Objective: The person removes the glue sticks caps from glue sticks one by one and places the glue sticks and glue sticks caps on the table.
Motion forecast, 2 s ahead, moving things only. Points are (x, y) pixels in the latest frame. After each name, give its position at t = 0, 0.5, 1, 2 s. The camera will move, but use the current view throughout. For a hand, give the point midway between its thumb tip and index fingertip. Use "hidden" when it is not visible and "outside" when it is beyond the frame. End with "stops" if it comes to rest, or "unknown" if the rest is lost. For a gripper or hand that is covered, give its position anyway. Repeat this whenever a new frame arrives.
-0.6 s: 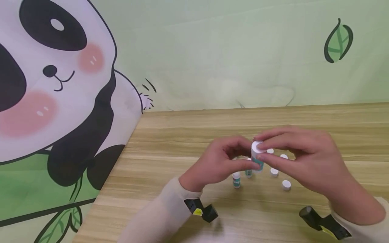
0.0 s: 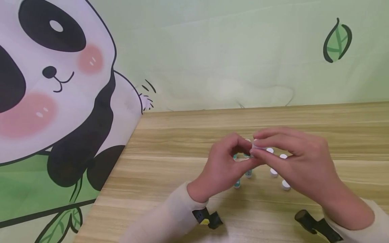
teal and white glue stick: (259, 176) (262, 199) (259, 220) (265, 189)
white glue stick cap: (257, 146) (262, 182) (264, 200) (281, 164)
left hand: (252, 153) (255, 182) (250, 204) (257, 181)
right hand: (247, 148) (261, 182) (265, 204) (280, 167)

